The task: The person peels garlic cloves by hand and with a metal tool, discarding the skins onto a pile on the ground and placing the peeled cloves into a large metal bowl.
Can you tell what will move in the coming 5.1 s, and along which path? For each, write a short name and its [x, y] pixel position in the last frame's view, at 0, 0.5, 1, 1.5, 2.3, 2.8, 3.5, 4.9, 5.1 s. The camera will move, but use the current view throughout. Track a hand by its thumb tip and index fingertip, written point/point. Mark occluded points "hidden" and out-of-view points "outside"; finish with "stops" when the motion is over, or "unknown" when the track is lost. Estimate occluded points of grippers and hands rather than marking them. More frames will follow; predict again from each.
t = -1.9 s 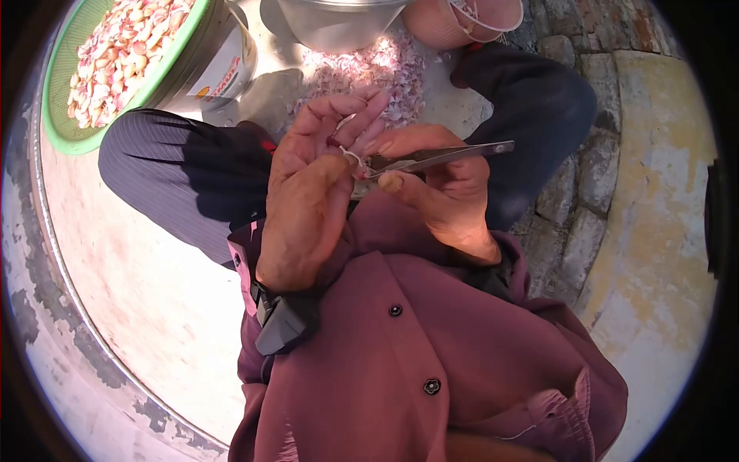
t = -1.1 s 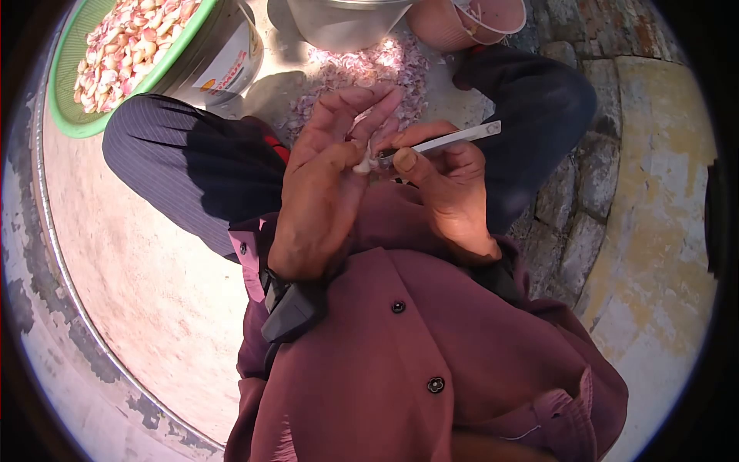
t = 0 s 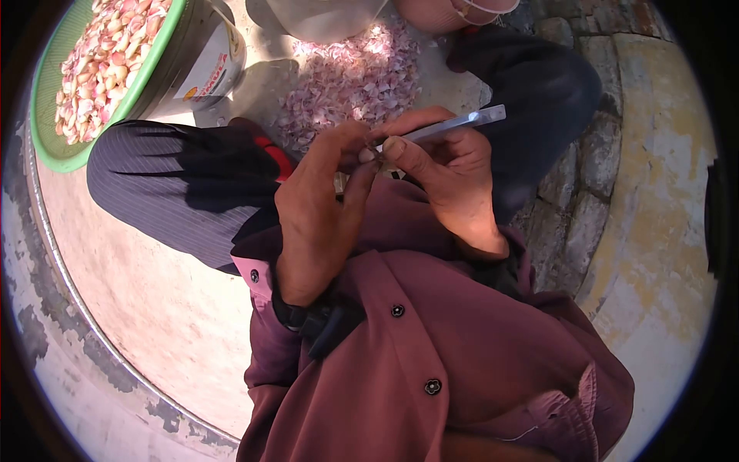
metal peeling tweezers: [443, 127] [448, 119] [442, 123] [450, 121] [457, 119] [458, 113] [461, 116] [430, 98] [599, 27]
garlic clove: [368, 155] [354, 136] [375, 148] [368, 136] [351, 123] [375, 137] [369, 122] hidden hidden
left hand: [368, 163]/[358, 126] [358, 148]/[342, 120] [379, 161]/[366, 137] [369, 142]/[355, 120] [331, 111]/[344, 105] [358, 124]/[365, 117] [359, 128]/[358, 109] unknown
right hand: [394, 152]/[392, 130] [419, 119]/[411, 110] [420, 128]/[405, 119] [413, 128]/[410, 113] [400, 139]/[407, 104] [405, 130]/[405, 110] [407, 134]/[411, 103] [393, 106]/[391, 101] [522, 44]/[493, 22]

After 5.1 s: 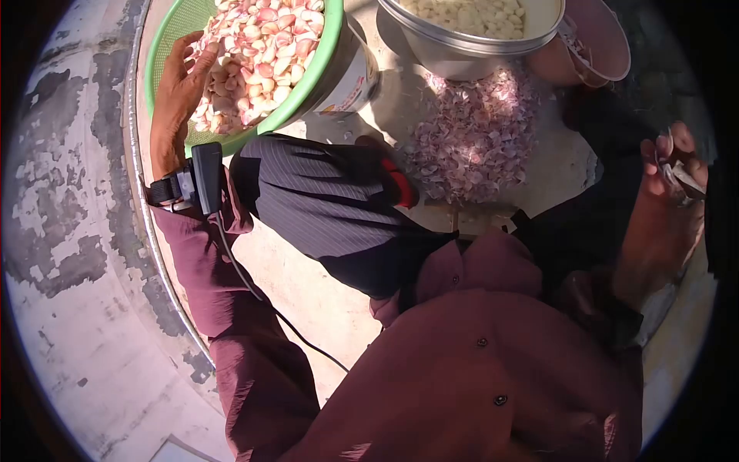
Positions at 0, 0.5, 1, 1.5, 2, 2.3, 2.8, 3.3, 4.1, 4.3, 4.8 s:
metal peeling tweezers: [686, 179] hidden hidden hidden [583, 253] [590, 271] [585, 241] [580, 210] [575, 211] [581, 212] [597, 226]
handful of unpeeled garlic cloves: hidden hidden hidden [172, 73] [484, 232] [468, 222] [469, 236] [457, 225] [475, 227] [473, 227] [466, 214]
garlic clove: hidden hidden hidden hidden [493, 182] [503, 209] [506, 242] [501, 214] [511, 220] [510, 210] [489, 202]
left hand: [215, 43]/[202, 34] [206, 90]/[205, 84] [186, 78]/[196, 75] [144, 61]/[170, 47] [474, 153]/[486, 151] [499, 199]/[497, 195] [504, 224]/[499, 223] [490, 213]/[500, 196] [506, 228]/[500, 215] [502, 219]/[506, 201] [503, 208]/[490, 195]
right hand: [629, 185]/[614, 153] [544, 204]/[529, 179] [559, 214]/[540, 184] [679, 186]/[651, 126] [517, 260]/[539, 213] [532, 280]/[553, 239] [546, 250]/[542, 234] [552, 211]/[543, 200] [555, 211]/[545, 198] [565, 212]/[554, 198] [591, 250]/[574, 239]

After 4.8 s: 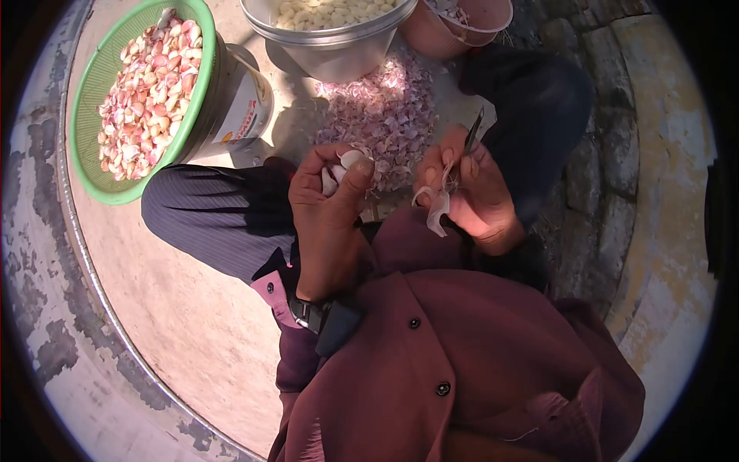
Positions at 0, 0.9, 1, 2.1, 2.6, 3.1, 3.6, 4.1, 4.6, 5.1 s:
metal peeling tweezers: [470, 139] [450, 137] [447, 144] [443, 161] [445, 206] [448, 155] [460, 154] [448, 159] [450, 152] [442, 149]
handful of unpeeled garlic cloves: [333, 178] [360, 178] [325, 144] [349, 212] [364, 231] [358, 226] [351, 220] hidden hidden hidden
garlic clove: [352, 159] [391, 163] [361, 117] hidden hidden hidden hidden hidden hidden hidden
garlic clove: hidden hidden hidden [356, 168] [370, 193] [390, 204] [361, 180] [377, 189] [377, 180] [383, 192]
left hand: [366, 160]/[353, 154] [406, 171]/[387, 158] [379, 125]/[356, 104] [330, 161]/[358, 169] [342, 164]/[373, 190] [381, 194]/[398, 206] [350, 167]/[364, 166] [367, 176]/[361, 175] [358, 166]/[367, 169] [367, 177]/[372, 174]
right hand: [472, 163]/[452, 162] [413, 153]/[408, 145] [411, 160]/[409, 155] [392, 182]/[395, 157] [390, 218]/[393, 192] [410, 187]/[408, 172] [410, 177]/[413, 150] [402, 185]/[402, 165] [409, 175]/[408, 151] [421, 159]/[410, 155]

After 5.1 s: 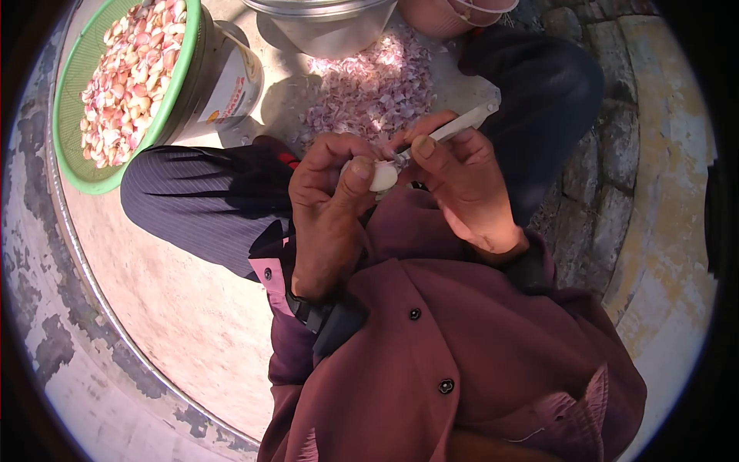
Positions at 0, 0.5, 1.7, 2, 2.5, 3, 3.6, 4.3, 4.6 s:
metal peeling tweezers: [450, 128] [459, 113] [460, 118] [449, 108] [444, 139] [435, 176] [429, 126] [448, 121] [442, 128]
handful of unpeeled garlic cloves: hidden [352, 169] [290, 13] [338, 168] [349, 188] [344, 188] [339, 188] [330, 192] [332, 190]
garlic clove: [382, 176] [384, 134] hidden hidden hidden hidden hidden hidden hidden
garlic clove: hidden hidden hidden hidden [361, 155] [357, 168] [365, 158] [375, 164] [379, 172]
left hand: [364, 158]/[369, 154] [391, 148]/[378, 139] outside [326, 118]/[333, 122] [339, 135]/[361, 131] [345, 138]/[356, 150] [374, 158]/[371, 152] [372, 164]/[369, 158] [377, 169]/[371, 160]
right hand: [426, 139]/[413, 133] [431, 116]/[424, 107] [439, 138]/[424, 135] [419, 129]/[411, 119] [392, 171]/[391, 139] [381, 195]/[383, 165] [395, 148]/[388, 140] [411, 140]/[404, 129] [424, 141]/[409, 138]

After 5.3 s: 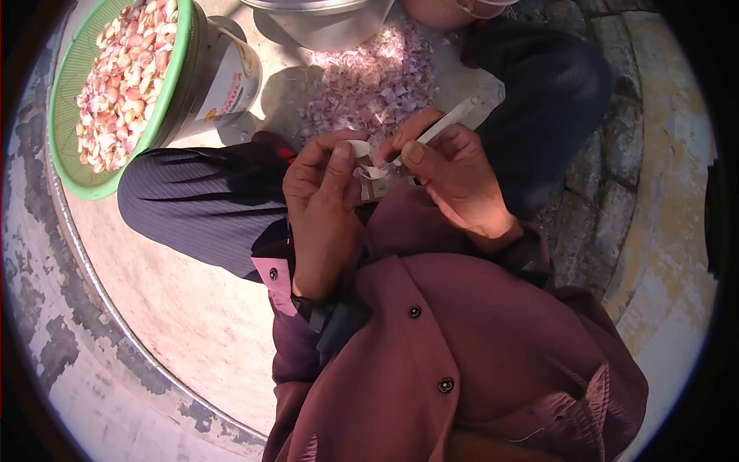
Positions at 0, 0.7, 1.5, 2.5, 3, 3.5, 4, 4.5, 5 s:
metal peeling tweezers: [436, 128] [448, 123] [448, 164] [465, 113] [452, 126] [453, 108] [428, 129] [439, 122] [413, 183]
handful of unpeeled garlic cloves: [297, 117] [269, 46] hidden hidden hidden hidden hidden hidden hidden
garlic clove: hidden hidden [328, 144] [355, 144] [369, 158] [353, 150] [358, 162] [355, 146] [331, 124]
garlic clove: hidden hidden hidden hidden hidden [319, 191] [320, 197] [337, 187] hidden
left hand: [351, 145]/[364, 137] outside [283, 88]/[322, 87] [361, 159]/[352, 125] [363, 169]/[363, 127] [356, 162]/[346, 136] [370, 174]/[349, 146] [368, 150]/[357, 120] [308, 115]/[341, 115]
right hand: [411, 149]/[401, 141] [411, 140]/[403, 125] [367, 180]/[370, 157] [419, 125]/[416, 105] [399, 155]/[394, 140] [423, 113]/[413, 104] [409, 136]/[393, 129] [410, 130]/[404, 122] [381, 249]/[382, 225]

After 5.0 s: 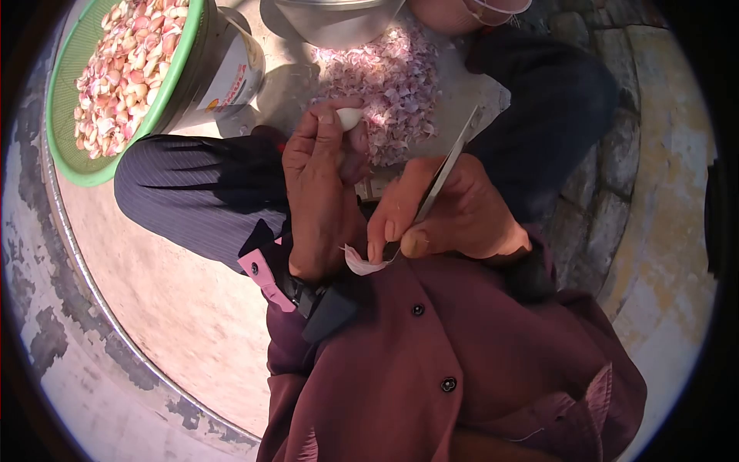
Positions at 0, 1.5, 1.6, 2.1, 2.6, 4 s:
metal peeling tweezers: [439, 180] [467, 166] [468, 163] [460, 123] [474, 128] [477, 138]
garlic clove: hidden [371, 169] [373, 173] [377, 153] [367, 149] [357, 158]
left hand: [325, 107]/[357, 110] [364, 143]/[364, 132] [361, 144]/[366, 136] [380, 153]/[387, 135] [378, 162]/[360, 123] [342, 161]/[345, 135]
right hand: [406, 246]/[404, 221] [397, 192]/[404, 158] [401, 191]/[405, 158] [419, 143]/[409, 132] [427, 142]/[426, 121] [427, 149]/[429, 125]

